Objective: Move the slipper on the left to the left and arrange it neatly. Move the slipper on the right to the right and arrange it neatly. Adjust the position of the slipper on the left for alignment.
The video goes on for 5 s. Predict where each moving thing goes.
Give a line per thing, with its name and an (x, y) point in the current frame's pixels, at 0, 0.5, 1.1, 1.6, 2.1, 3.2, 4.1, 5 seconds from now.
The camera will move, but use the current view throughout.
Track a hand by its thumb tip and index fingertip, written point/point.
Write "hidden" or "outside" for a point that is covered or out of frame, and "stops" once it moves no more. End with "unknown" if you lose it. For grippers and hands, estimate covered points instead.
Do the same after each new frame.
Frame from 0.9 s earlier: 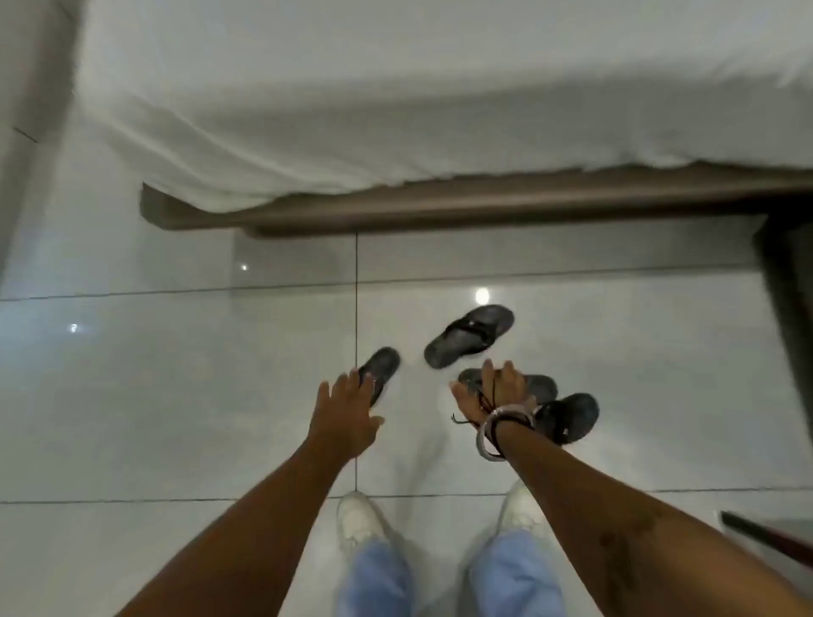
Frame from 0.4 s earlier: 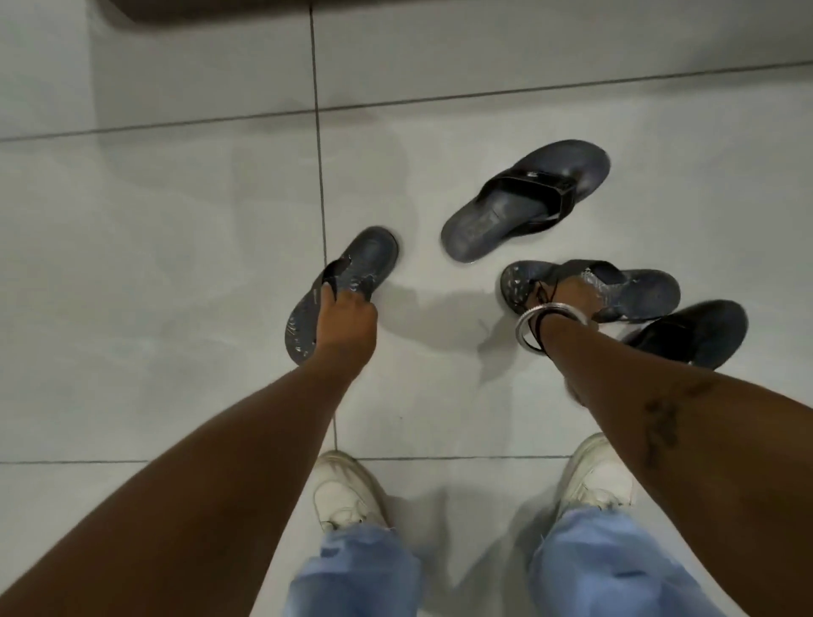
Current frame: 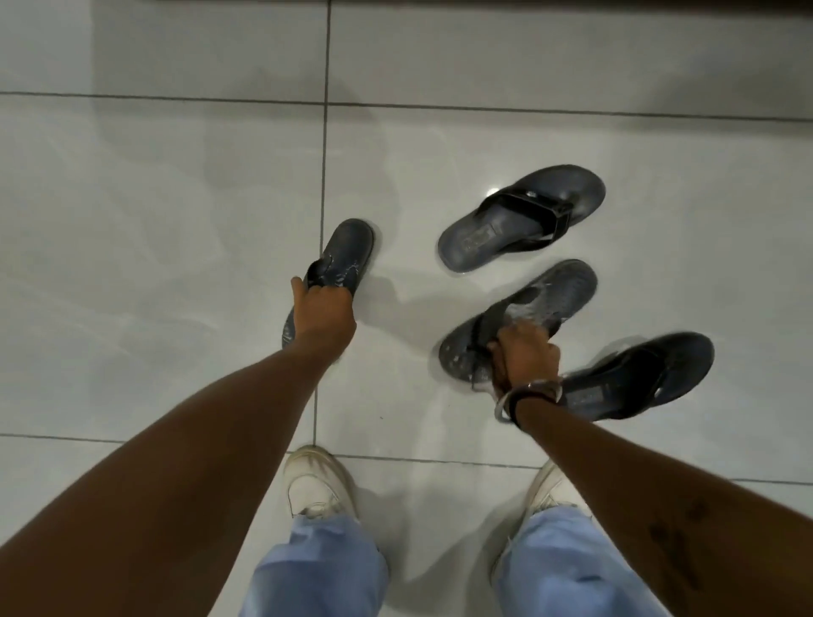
patterned black flip-flop: (330, 282) (323, 295) (323, 302) (323, 302) (323, 302) (323, 302) (315, 274) (291, 182)
patterned black flip-flop: (518, 319) (401, 294) (398, 302) (398, 302) (398, 302) (398, 302) (371, 275) (357, 185)
black flip-flop with metal stud: (522, 218) (522, 218) (522, 218) (523, 219) (578, 226) (659, 294) (644, 286) (644, 286)
black flip-flop with metal stud: (629, 379) (629, 379) (629, 379) (631, 380) (607, 357) (565, 283) stops
left hand: (338, 312)/(340, 317) (341, 310)/(339, 317) (477, 331)/(461, 309) (642, 354)/(625, 371) (627, 328)/(619, 338) (535, 281)/(527, 287) (350, 249)/(338, 258) (340, 153)/(315, 166)
right hand: (495, 342)/(501, 338) (400, 329)/(395, 312) (527, 294)/(512, 260) (564, 250)/(537, 241) (606, 257)/(602, 265) (596, 305)/(597, 295) (441, 295)/(438, 247) (442, 288)/(430, 233)

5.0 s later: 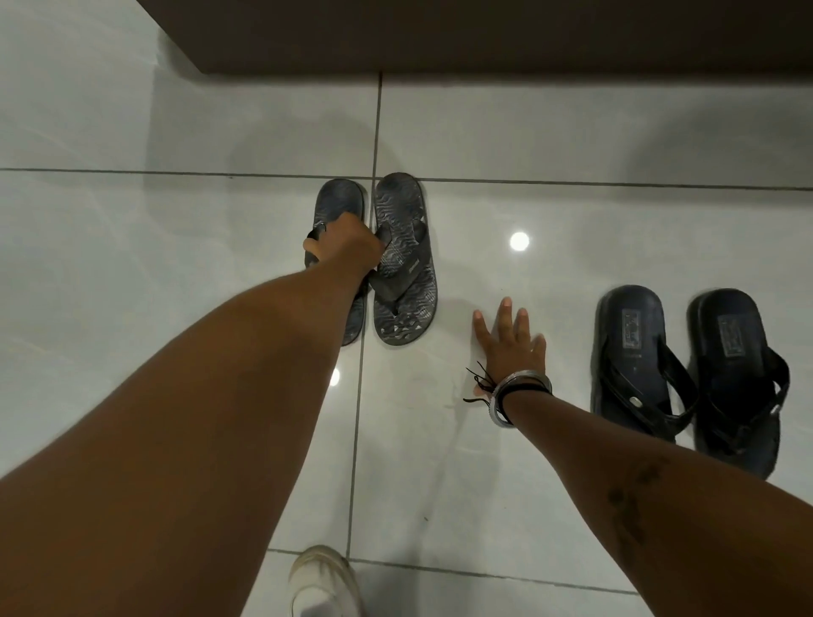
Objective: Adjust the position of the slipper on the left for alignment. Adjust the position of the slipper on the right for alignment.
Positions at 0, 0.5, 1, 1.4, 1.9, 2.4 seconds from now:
black flip-flop with metal stud: (737, 382) (737, 382) (737, 382) (754, 389) outside outside
black flip-flop with metal stud: (638, 370) (638, 370) (638, 370) (637, 381) (726, 352) (726, 309)
left hand: (389, 229)/(362, 243) (391, 230)/(361, 242) (491, 269)/(463, 234) (587, 323)/(550, 287) (596, 337)/(554, 291) (589, 343)/(555, 291)
right hand: (495, 368)/(481, 309) (500, 370)/(482, 309) (519, 357)/(541, 307) (707, 388)/(704, 396) (781, 342)/(783, 346) (791, 300)/(788, 306)

